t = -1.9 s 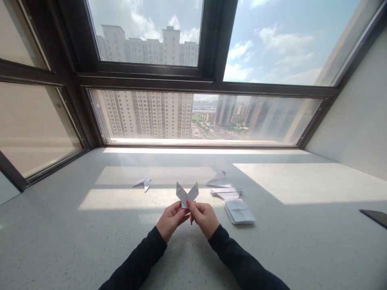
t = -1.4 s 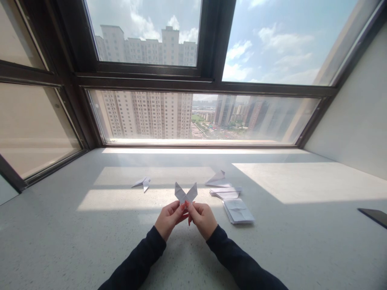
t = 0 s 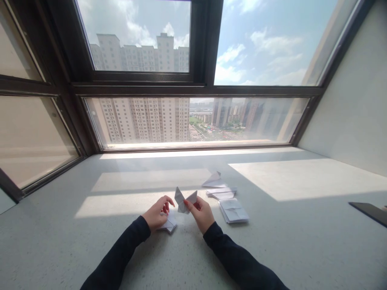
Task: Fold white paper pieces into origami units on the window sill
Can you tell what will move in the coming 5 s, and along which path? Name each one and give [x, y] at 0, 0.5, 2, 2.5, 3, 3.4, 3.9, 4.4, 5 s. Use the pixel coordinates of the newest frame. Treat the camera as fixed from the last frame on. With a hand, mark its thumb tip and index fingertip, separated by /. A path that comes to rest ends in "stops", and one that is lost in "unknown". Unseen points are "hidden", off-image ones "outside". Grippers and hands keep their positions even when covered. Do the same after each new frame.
white origami butterfly: [185, 201] [180, 207] [181, 205] [181, 206] [180, 212] [229, 240] [247, 240] stops
second white origami butterfly: [169, 223] [170, 222] [178, 209] [178, 209] [179, 215] [229, 246] [248, 246] [249, 246] hidden
left hand: [163, 219]/[172, 208] [174, 221]/[172, 210] [182, 214]/[183, 205] [180, 212]/[181, 208] [180, 218]/[177, 219] [178, 215]/[179, 213] [172, 210]/[176, 208] [172, 213]/[178, 211] [176, 213]/[178, 216]
right hand: [185, 202]/[185, 203] [180, 207]/[180, 209] [183, 205]/[183, 207] [181, 208]/[184, 201] [183, 216]/[184, 217] [231, 245]/[231, 242] [251, 246]/[248, 240] [253, 246]/[252, 226] [176, 218]/[182, 235]

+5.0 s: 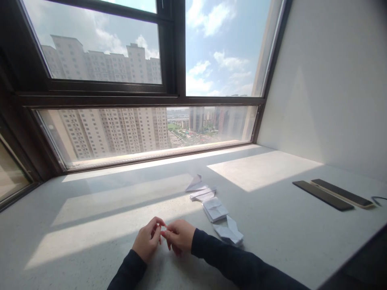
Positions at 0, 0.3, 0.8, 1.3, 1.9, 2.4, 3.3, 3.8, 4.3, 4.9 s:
triangular white paper plane: [195, 184] [195, 184] [195, 184] [195, 184] [195, 184] [195, 184] [195, 184] [184, 194] [163, 218] [143, 213]
long narrow folded white paper: [203, 194] [203, 194] [203, 194] [203, 194] [203, 194] [203, 194] [203, 194] [203, 194] [197, 202] [201, 195]
slim white paper dart: hidden hidden hidden hidden hidden hidden hidden hidden [186, 208] [177, 204]
square white origami unit: [215, 209] [215, 209] [215, 209] [215, 209] [215, 209] [215, 209] [215, 209] [209, 224] [202, 240] [170, 233]
left hand: [163, 226]/[165, 228] [164, 227]/[166, 230] [166, 233]/[169, 232] [167, 231]/[169, 232] [167, 231]/[169, 233] [167, 231]/[169, 233] [166, 229]/[168, 231] [159, 223]/[163, 222] [160, 222]/[161, 213] [156, 222]/[155, 209]
right hand: [162, 231]/[171, 248] [159, 233]/[165, 253] [158, 240]/[158, 255] [158, 241]/[156, 254] [157, 241]/[156, 254] [157, 242]/[157, 255] [163, 236]/[163, 224] [180, 206]/[185, 190] [211, 246]/[204, 207] [175, 249]/[173, 217]

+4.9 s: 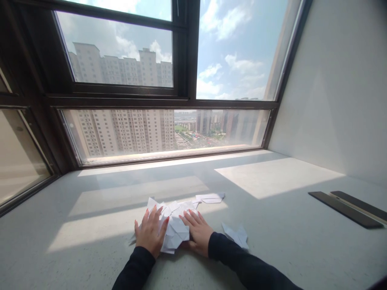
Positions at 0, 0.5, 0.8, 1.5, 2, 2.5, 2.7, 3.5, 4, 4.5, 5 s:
white origami butterfly: [236, 235] [236, 235] [236, 235] [236, 235] [216, 235] [196, 235] [188, 235] hidden hidden hidden hidden
triangular white paper plane: [151, 211] [144, 210] [144, 210] [147, 210] [141, 211] [150, 210] [151, 210] [160, 218] [152, 221] [160, 215] [159, 216]
long narrow folded white paper: [209, 198] [207, 198] [200, 202] [200, 202] [200, 202] [200, 202] [205, 208] hidden hidden hidden hidden
slim white paper dart: [184, 205] [185, 202] [175, 204] [181, 199] [183, 198] [183, 198] [179, 197] [161, 197] stops
square white origami unit: [177, 233] [168, 233] [166, 229] [173, 239] [169, 236] [170, 236] [167, 235] [175, 245] [178, 239] [171, 245] [184, 242]
second square white origami unit: hidden hidden hidden [170, 211] [168, 207] [168, 209] [163, 206] [175, 208] [175, 205] stops
left hand: [164, 220]/[162, 208] [151, 217]/[143, 208] [153, 219]/[149, 209] [158, 224]/[159, 212] [155, 219]/[148, 210] [162, 225]/[152, 206] [155, 222]/[151, 203] [163, 229]/[164, 215] [145, 217]/[148, 210] [160, 228]/[157, 213] [149, 230]/[158, 206]
right hand: [182, 249]/[180, 217] [192, 209]/[198, 197] [170, 242]/[169, 215] [176, 225]/[176, 213] [199, 233]/[197, 207] [193, 235]/[179, 213] [194, 210]/[181, 203] [184, 217]/[181, 216] [188, 213]/[187, 206] [173, 246]/[168, 222] [184, 218]/[181, 204]

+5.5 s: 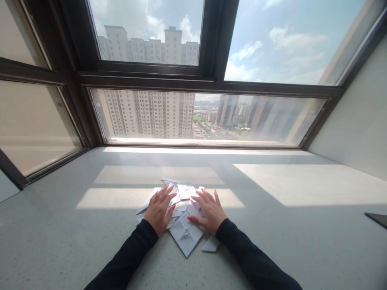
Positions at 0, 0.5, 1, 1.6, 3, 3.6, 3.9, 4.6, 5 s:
triangular white paper plane: [149, 201] [134, 204] [147, 198] [157, 202] [139, 214] [84, 222] stops
slim white paper dart: [172, 182] [172, 182] [172, 182] [172, 182] [172, 182] [172, 182] [168, 178] [143, 182] [143, 182]
square white origami unit: [186, 234] [184, 239] [190, 224] [191, 223] [160, 213] [128, 210] [128, 210] [129, 208] [121, 197]
second square white origami unit: [186, 192] [186, 192] [186, 192] [186, 192] [162, 194] [122, 192] stops
left hand: [172, 207]/[176, 195] [166, 205]/[165, 193] [165, 202]/[163, 191] [200, 244]/[194, 203] [199, 216]/[200, 202] [182, 198]/[182, 185] [190, 192]/[189, 182] [156, 211]/[155, 194] [135, 202]/[140, 189]
right hand: [188, 220]/[190, 198] [182, 233]/[180, 199] [214, 231]/[209, 194] [213, 237]/[206, 199] [223, 183]/[216, 183] [209, 190]/[201, 192] [207, 193]/[201, 193] [205, 195]/[200, 194] [203, 197]/[200, 195]

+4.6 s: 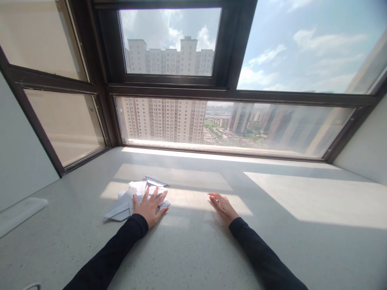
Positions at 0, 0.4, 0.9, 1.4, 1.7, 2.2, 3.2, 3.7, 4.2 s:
square white origami unit: [142, 203] [136, 192] [138, 193] [151, 189] [184, 223] [189, 213] [197, 204] [194, 205] [194, 210]
second square white origami unit: [138, 188] [138, 188] [138, 188] [138, 188] [138, 188] [135, 187] [188, 201] [189, 207] [192, 211]
left hand: [165, 208]/[165, 193] [148, 198]/[152, 187] [135, 195]/[135, 191] [148, 187]/[149, 186] [177, 209]/[181, 209] [140, 195]/[144, 190] [184, 202]/[184, 193] [193, 216]/[189, 205] [188, 209]/[192, 205]
right hand: [212, 198]/[208, 198] [210, 200]/[208, 199] [194, 210]/[192, 206] [190, 213]/[192, 197] [188, 216]/[188, 222] [193, 209]/[194, 216] [201, 201]/[197, 202] [199, 203]/[197, 206] [198, 207]/[197, 209]

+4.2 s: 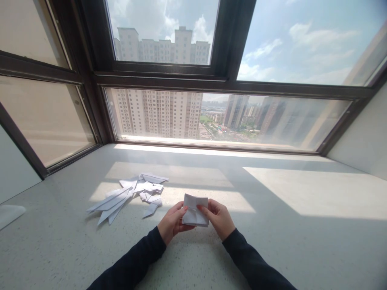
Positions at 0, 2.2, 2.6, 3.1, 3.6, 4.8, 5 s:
triangular white paper plane: [111, 202] [118, 190] [98, 215] stops
small rectangular folded white paper: hidden hidden hidden hidden [127, 174] [134, 179] [137, 169]
left hand: [190, 210]/[193, 204] [122, 182]/[115, 173] [153, 190]/[152, 184] [149, 190]/[142, 179] [129, 184]/[125, 174] [140, 185]/[139, 186] [138, 177]/[137, 177]

